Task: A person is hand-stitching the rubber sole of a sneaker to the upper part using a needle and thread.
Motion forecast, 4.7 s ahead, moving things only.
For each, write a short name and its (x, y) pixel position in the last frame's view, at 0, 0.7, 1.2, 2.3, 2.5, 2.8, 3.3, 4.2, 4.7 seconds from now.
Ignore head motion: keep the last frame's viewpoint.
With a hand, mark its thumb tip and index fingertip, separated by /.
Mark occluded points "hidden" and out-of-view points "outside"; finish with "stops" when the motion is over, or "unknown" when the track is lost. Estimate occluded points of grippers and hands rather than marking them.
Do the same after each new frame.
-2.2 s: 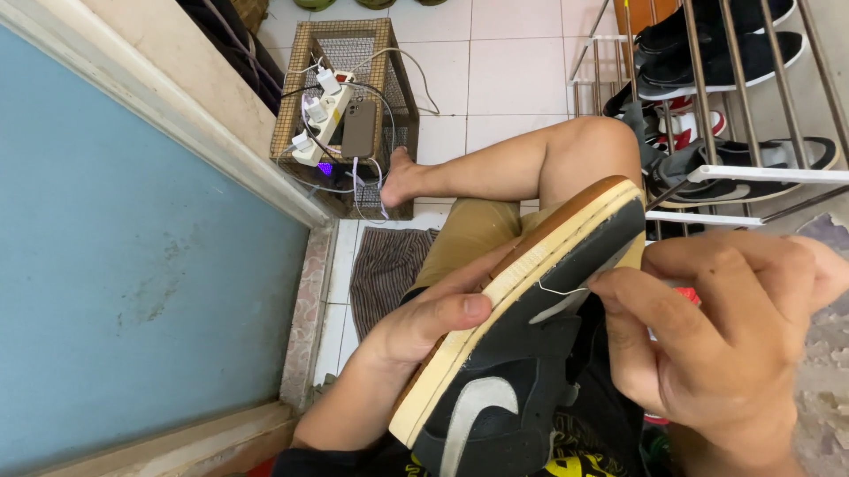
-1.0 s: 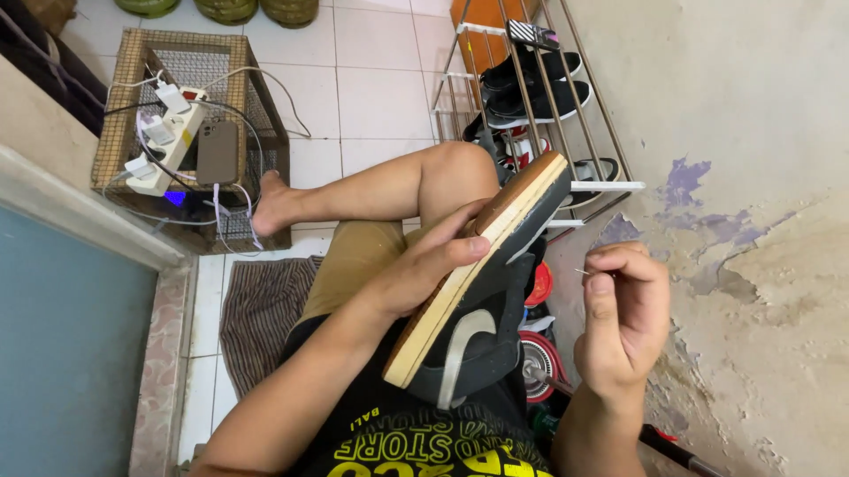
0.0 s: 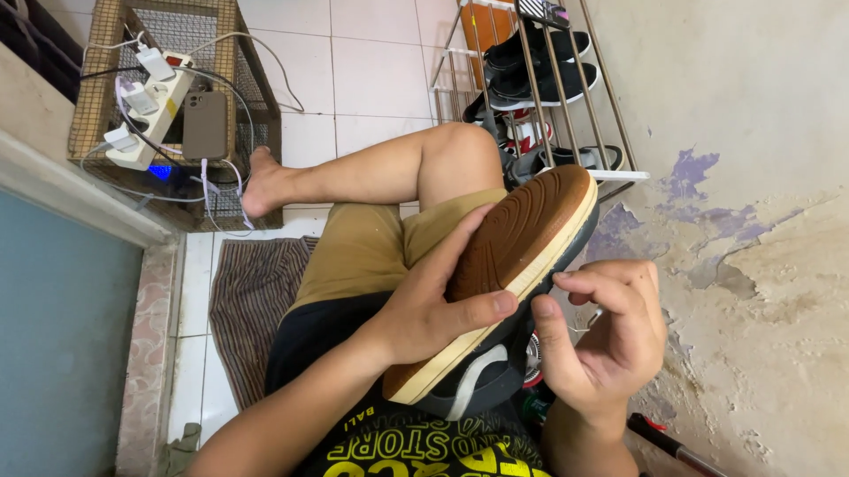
black and grey sneaker with gum sole: (497, 285) (510, 289) (502, 287) (498, 290) (500, 294) (497, 293) (493, 295) (454, 334) (508, 345)
thin hooked metal needle tool: (594, 315) (584, 319) (601, 310) (604, 309) (602, 311) (603, 316) (589, 301) (537, 359) (575, 333)
left hand: (514, 296)/(507, 206) (531, 306)/(505, 202) (522, 304)/(497, 207) (514, 303)/(494, 206) (514, 313)/(493, 210) (517, 317)/(490, 208) (500, 320)/(478, 216) (434, 337)/(449, 224) (497, 371)/(495, 231)
right hand: (543, 292)/(563, 281) (558, 283)/(563, 289) (576, 288)/(572, 293) (563, 273)/(564, 274) (560, 277)/(571, 269) (558, 281)/(569, 268) (557, 289)/(567, 262) (532, 394)/(502, 314) (600, 313)/(601, 320)

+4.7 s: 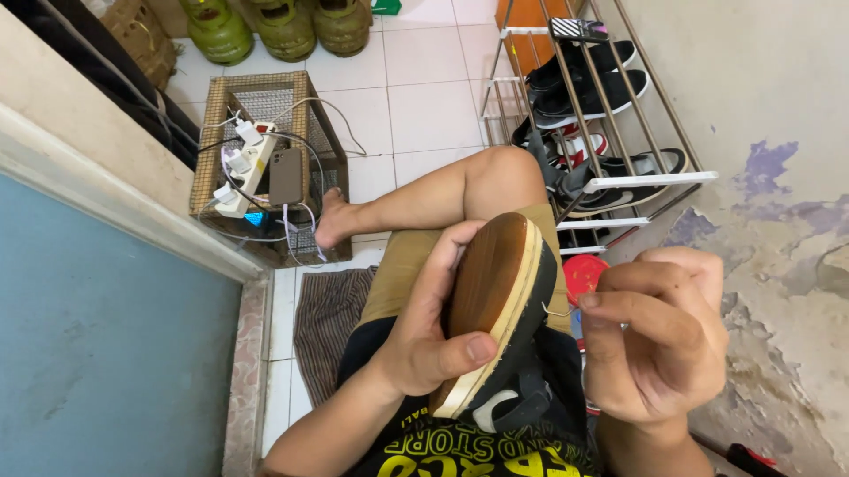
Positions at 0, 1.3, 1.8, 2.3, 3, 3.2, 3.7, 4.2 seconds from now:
black and grey sneaker with gum sole: (507, 325) (467, 333) (477, 310) (471, 304) (448, 316) (456, 317) (450, 307) (454, 311)
thin hooked metal needle tool: (573, 314) (534, 311) (532, 302) (543, 296) (546, 293) (540, 295) (483, 309) (476, 302)
left hand: (487, 340)/(499, 230) (414, 346)/(484, 234) (461, 331)/(479, 221) (424, 255)/(478, 237) (429, 254)/(463, 215) (443, 245)/(471, 234) (425, 225)/(464, 220) (425, 236)/(463, 225)
right hand: (595, 295)/(596, 301) (554, 291)/(552, 295) (551, 289)/(548, 289) (562, 287)/(557, 286) (570, 279)/(559, 285) (559, 285)/(553, 288) (493, 298)/(493, 303) (483, 290)/(491, 295)

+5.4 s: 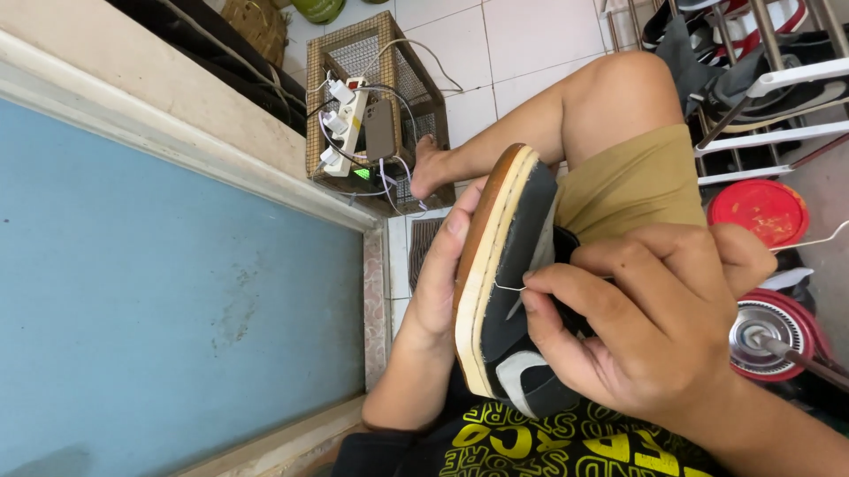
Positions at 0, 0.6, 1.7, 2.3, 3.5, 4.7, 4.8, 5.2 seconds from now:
left hand: (461, 212)/(512, 181) (463, 214)/(517, 181) (465, 214)/(520, 181) (475, 217)/(528, 187) (488, 222)/(528, 185) (478, 241)/(517, 177) stops
right hand: (530, 273)/(545, 278) (540, 283)/(552, 294) (533, 278)/(549, 283) (525, 304)/(533, 280) (534, 271)/(552, 289) (578, 273)/(546, 265) (577, 279)/(545, 270) (570, 277)/(540, 271)

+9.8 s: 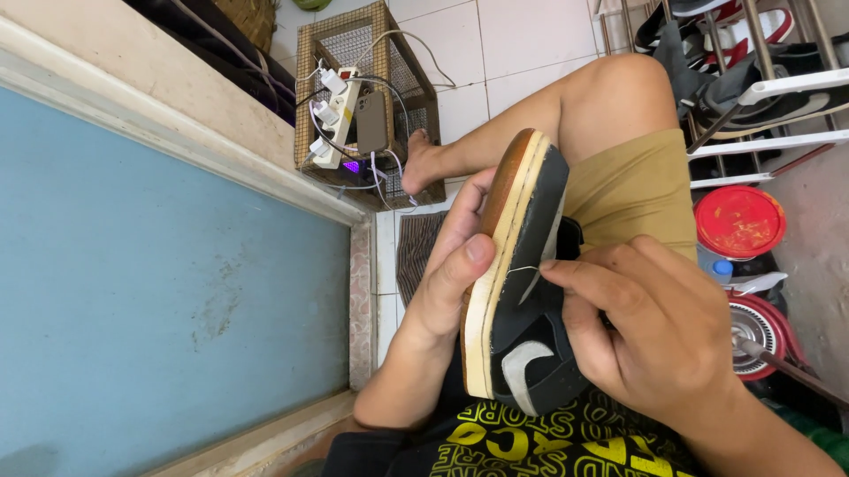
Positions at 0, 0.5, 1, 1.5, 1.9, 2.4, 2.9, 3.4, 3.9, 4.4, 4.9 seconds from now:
black and grey sneaker with gum sole: (517, 278) (515, 275) (514, 276) (514, 276) (513, 272) (517, 271) (524, 269) (516, 279) (444, 275) stops
thin hooked metal needle tool: (535, 268) (531, 261) (533, 262) (532, 266) (531, 260) (556, 299) (564, 280) (604, 254) (594, 265) (567, 273) (560, 276)
left hand: (487, 243)/(520, 175) (481, 238)/(516, 174) (484, 239)/(515, 175) (482, 239)/(516, 175) (484, 233)/(511, 172) (498, 250)/(500, 177) (510, 257)/(507, 177) (467, 246)/(500, 174) (350, 217)/(487, 182) (377, 157)/(456, 169) (383, 181)/(457, 179)
right hand: (581, 268)/(551, 263) (575, 266)/(547, 261) (579, 267)/(553, 263) (577, 268)/(546, 264) (577, 268)/(548, 263) (537, 284)/(552, 270) (528, 270)/(550, 254) (593, 230)/(579, 224) (561, 258)/(570, 268) (530, 272)/(537, 268) (525, 275)/(529, 271)

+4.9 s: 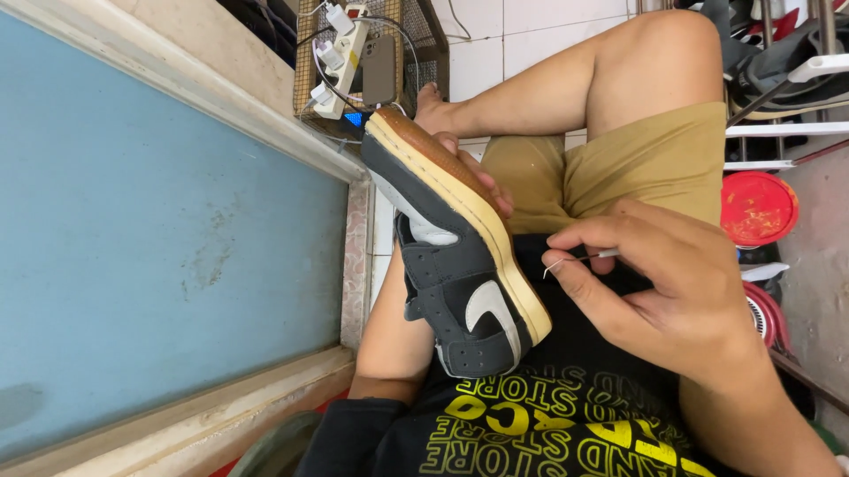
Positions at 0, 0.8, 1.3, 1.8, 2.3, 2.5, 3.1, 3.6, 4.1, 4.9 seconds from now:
black and grey sneaker with gum sole: (456, 249) (457, 252) (463, 252) (489, 236) (472, 233) (473, 246) (491, 261) (497, 268) stops
thin hooked metal needle tool: (592, 256) (565, 265) (566, 264) (603, 266) (607, 224) (593, 229) (557, 248) (554, 255) (561, 251) (563, 249)
left hand: (393, 134)/(480, 137) (385, 170)/(454, 161) (421, 182)/(478, 173) (421, 136)/(448, 126) (440, 194)/(442, 136) (426, 188)/(450, 144) (457, 211)/(465, 142) (466, 224)/(472, 153) (480, 232)/(475, 137) (482, 230)/(477, 138)
right hand: (552, 252)/(557, 248) (527, 261)/(532, 256) (527, 263)/(529, 245) (544, 262)/(563, 203) (568, 250)/(559, 192) (615, 234)/(578, 203) (601, 236)/(576, 238) (598, 241)/(570, 244) (609, 230)/(576, 242) (628, 226)/(572, 240)

